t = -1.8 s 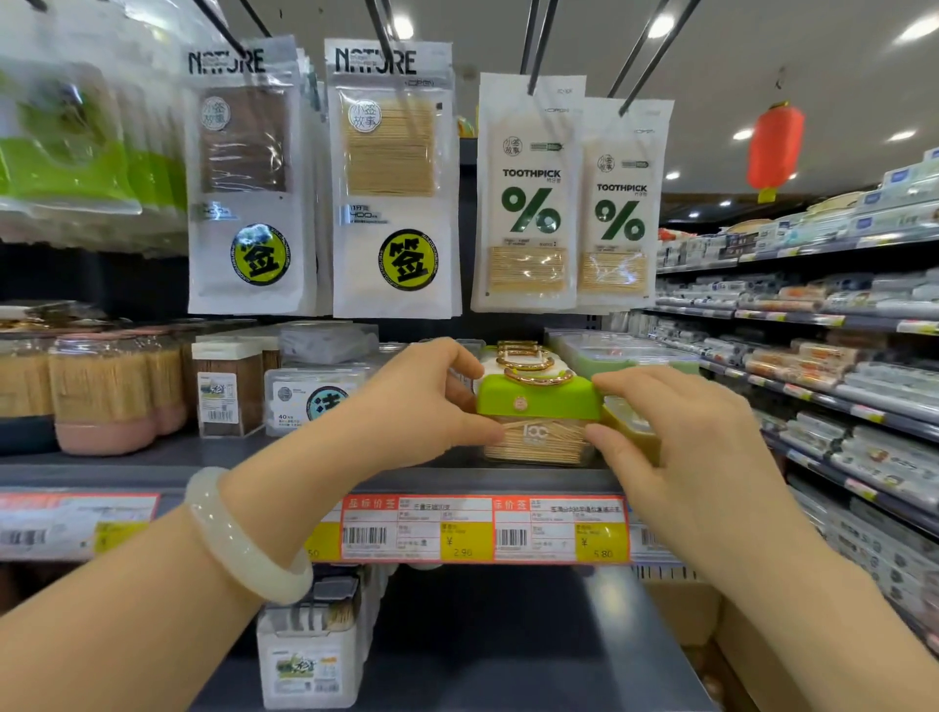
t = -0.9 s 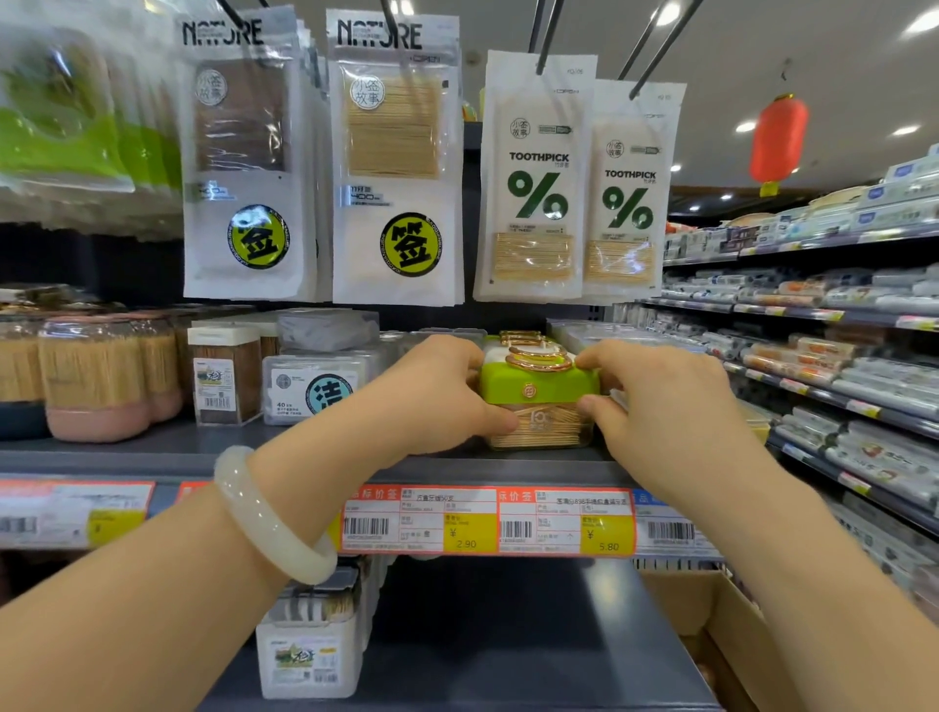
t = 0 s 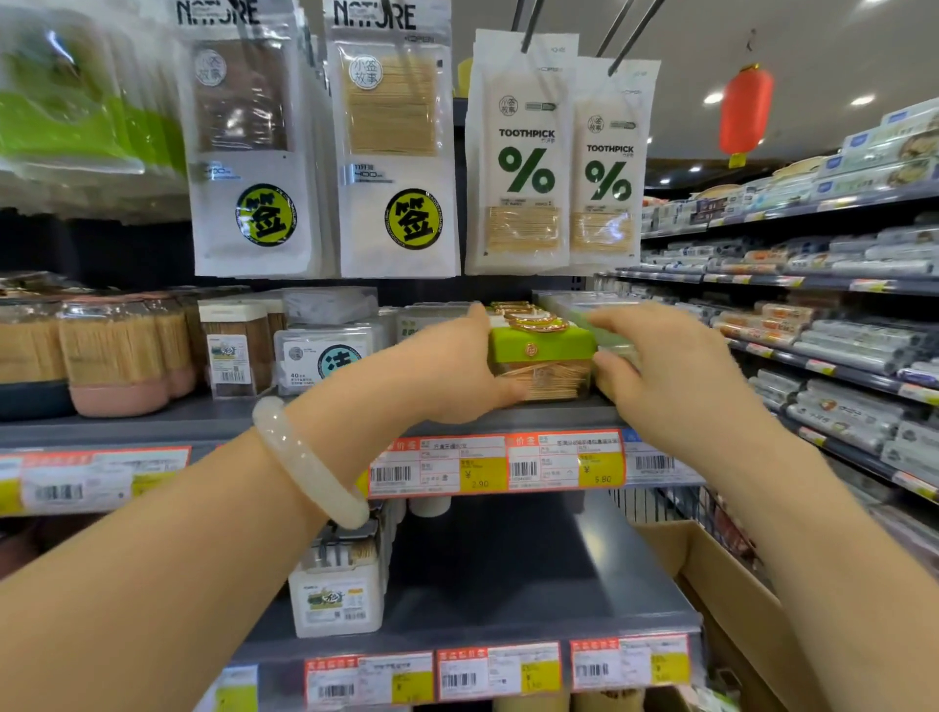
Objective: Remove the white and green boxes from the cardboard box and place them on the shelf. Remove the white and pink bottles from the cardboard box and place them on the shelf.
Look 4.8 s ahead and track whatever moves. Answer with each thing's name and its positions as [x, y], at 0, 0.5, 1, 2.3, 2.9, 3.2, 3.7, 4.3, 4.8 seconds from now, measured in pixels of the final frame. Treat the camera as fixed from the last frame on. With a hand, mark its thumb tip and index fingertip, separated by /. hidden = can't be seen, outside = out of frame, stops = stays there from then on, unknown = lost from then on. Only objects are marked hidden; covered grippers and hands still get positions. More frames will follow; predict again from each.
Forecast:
left hand: [528, 378]/[491, 301] outside/[723, 701] outside outside outside outside outside outside outside
right hand: [593, 349]/[578, 315] [772, 656]/[741, 584] outside outside/[792, 709] outside outside outside outside outside

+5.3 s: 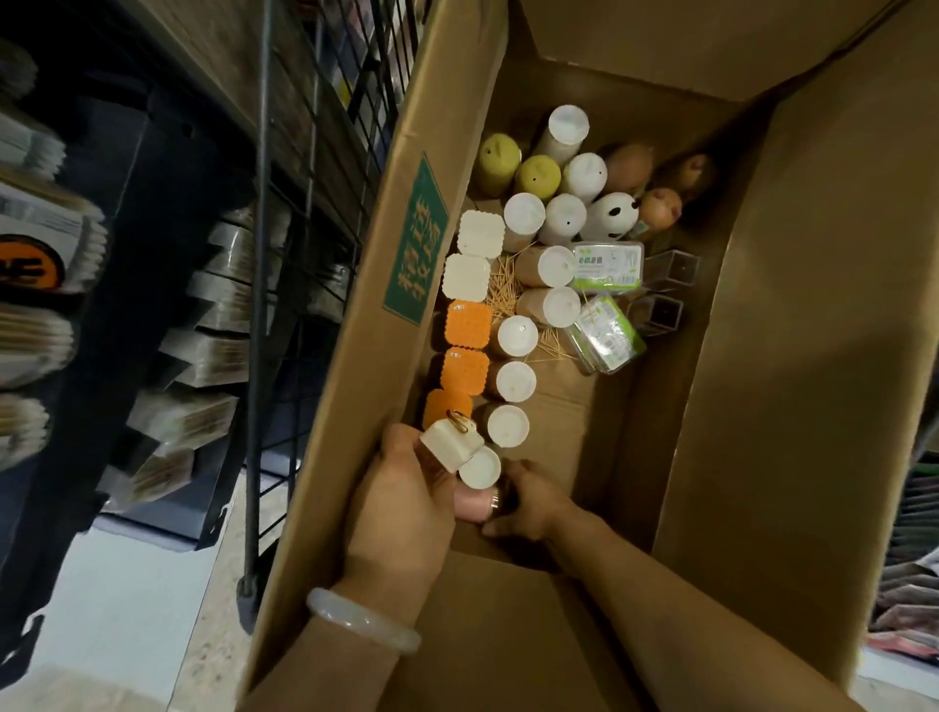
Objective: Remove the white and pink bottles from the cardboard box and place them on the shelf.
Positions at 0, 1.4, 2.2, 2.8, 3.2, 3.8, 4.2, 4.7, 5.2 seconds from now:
white-lidded toothpick box: [448, 446] [474, 416] [585, 404] hidden hidden hidden hidden hidden hidden
pink toothpick bottle with silver top: [472, 502] [571, 407] [905, 350] hidden hidden hidden hidden hidden hidden
left hand: [456, 457]/[426, 427] [491, 449]/[441, 404] [538, 454]/[543, 334] unknown
right hand: [482, 531]/[494, 466] [546, 460]/[577, 386] [807, 477]/[735, 275] unknown

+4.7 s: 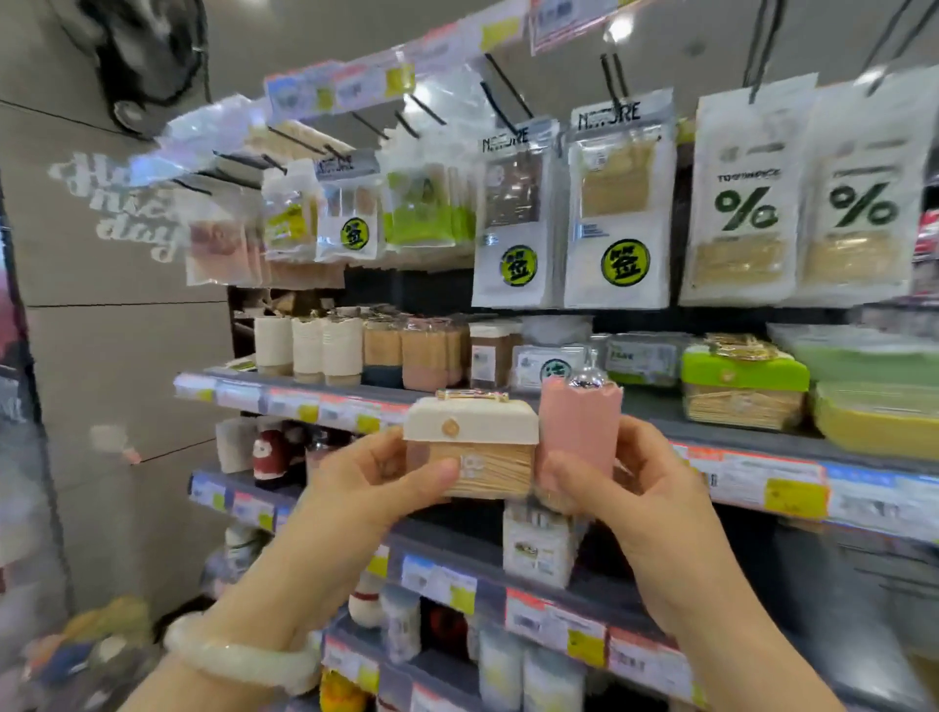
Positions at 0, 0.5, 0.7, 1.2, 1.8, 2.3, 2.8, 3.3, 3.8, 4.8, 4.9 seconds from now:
white-lidded toothpick box: [471, 446] [667, 364] [704, 368] [740, 389] [716, 392] [716, 392] [716, 392] hidden hidden hidden hidden
pink toothpick bottle with silver top: [578, 437] [798, 388] [845, 382] [863, 385] [800, 383] [538, 375] [417, 412] [347, 425] [373, 514] [257, 419] [241, 407]
left hand: [454, 472]/[461, 432] [660, 383]/[644, 356] [702, 379]/[674, 357] [745, 413]/[703, 384] [710, 420]/[677, 420] [548, 418]/[548, 372] [429, 454]/[428, 404] [368, 467]/[347, 419] [391, 557]/[367, 513] [267, 452]/[256, 417] [248, 439]/[243, 403]
right hand: [548, 480]/[566, 418] [739, 405]/[779, 369] [818, 403]/[828, 362] [819, 403]/[839, 365] [782, 418]/[790, 369] [511, 402]/[536, 367] [387, 432]/[421, 390] [319, 450]/[353, 407] [355, 538]/[378, 503] [235, 441]/[256, 407] [220, 425]/[244, 393]

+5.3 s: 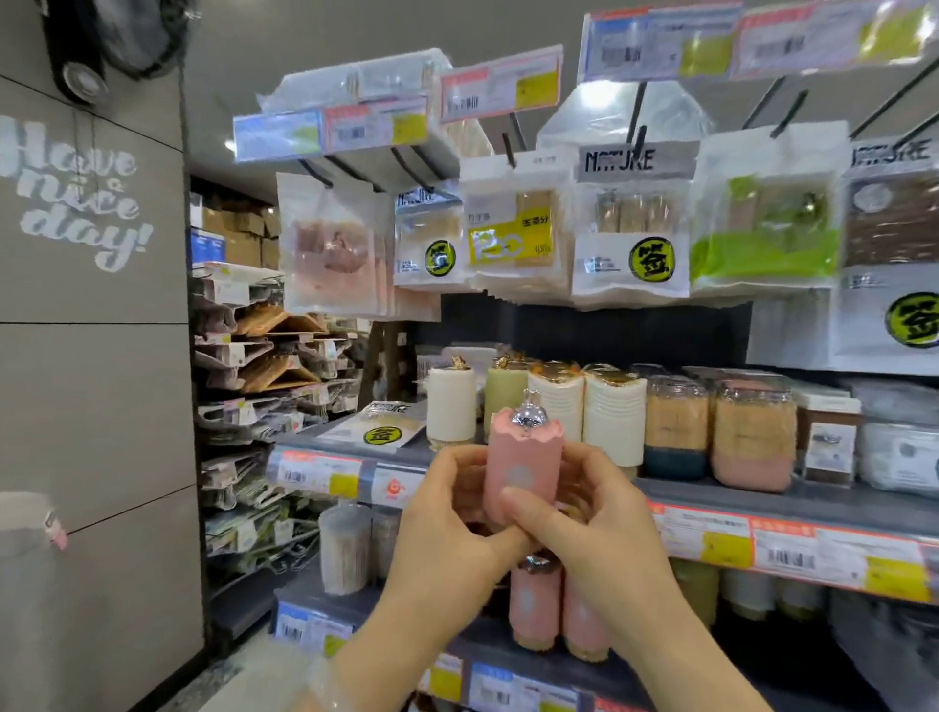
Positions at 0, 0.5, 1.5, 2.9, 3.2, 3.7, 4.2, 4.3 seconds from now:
pink toothpick bottle with silver top: [522, 467] [508, 518] [621, 711] [602, 624] [585, 629] [533, 592] [554, 602] [553, 602]
pink toothpick bottle with silver top: [534, 605] [534, 605] [534, 605] [535, 584] [535, 568] stops
pink toothpick bottle with silver top: [584, 620] [584, 620] [584, 620] [584, 620] [585, 614] [588, 604] [605, 592] [605, 591]
left hand: [547, 523]/[512, 462] [524, 569]/[497, 514] outside/[606, 701] [553, 606]/[517, 580] [520, 609]/[509, 571] [558, 638]/[527, 573] [577, 643]/[541, 581] [575, 642]/[535, 583]
right hand: [499, 498]/[525, 450] [485, 540]/[510, 490] outside/[625, 683] [592, 647]/[604, 597] [575, 657]/[588, 602] [572, 612]/[597, 582] [579, 620]/[612, 560] [581, 620]/[614, 562]

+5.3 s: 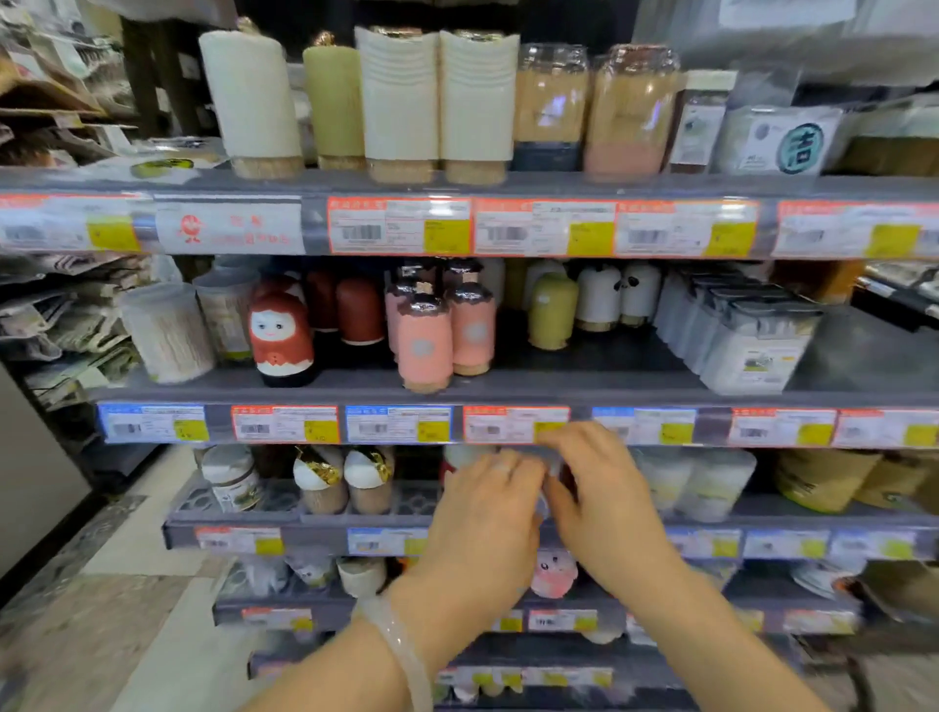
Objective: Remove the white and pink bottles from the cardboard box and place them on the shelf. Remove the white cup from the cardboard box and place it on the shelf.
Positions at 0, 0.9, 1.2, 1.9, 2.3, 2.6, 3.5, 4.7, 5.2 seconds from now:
white cup with cartoon face: hidden hidden hidden hidden [885, 564] [885, 564] hidden [845, 547] [873, 468]
white cup with cartoon face: hidden hidden hidden [844, 563] [844, 563] [844, 563] [844, 563] [865, 520] [900, 448]
left hand: [536, 520]/[542, 489] outside outside outside [930, 508]/[906, 497] [906, 519]/[884, 513] [866, 548]/[822, 536] [874, 533]/[838, 529] [868, 445]/[864, 447]
right hand: [552, 483]/[534, 449] outside outside outside outside/[936, 473] [926, 510]/[895, 492] [859, 535]/[837, 528] [862, 531]/[852, 517] [896, 439]/[866, 443]

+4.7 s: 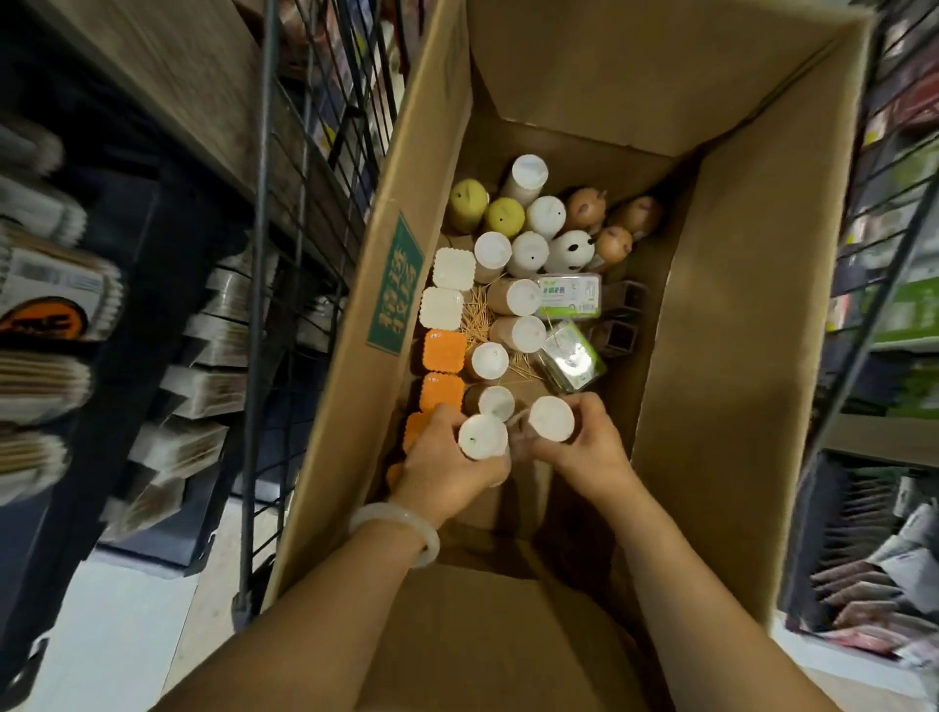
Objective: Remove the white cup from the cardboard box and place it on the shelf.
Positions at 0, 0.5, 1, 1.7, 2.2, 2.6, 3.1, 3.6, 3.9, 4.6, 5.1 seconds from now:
white cup with cartoon face: [483, 439] [532, 400] outside hidden hidden hidden hidden hidden hidden hidden hidden
white cup with cartoon face: [549, 421] [639, 397] hidden hidden hidden hidden hidden hidden hidden hidden hidden
left hand: [515, 458]/[479, 418] [530, 360]/[560, 345] unknown
right hand: [518, 437]/[550, 399] [642, 378]/[609, 324] unknown

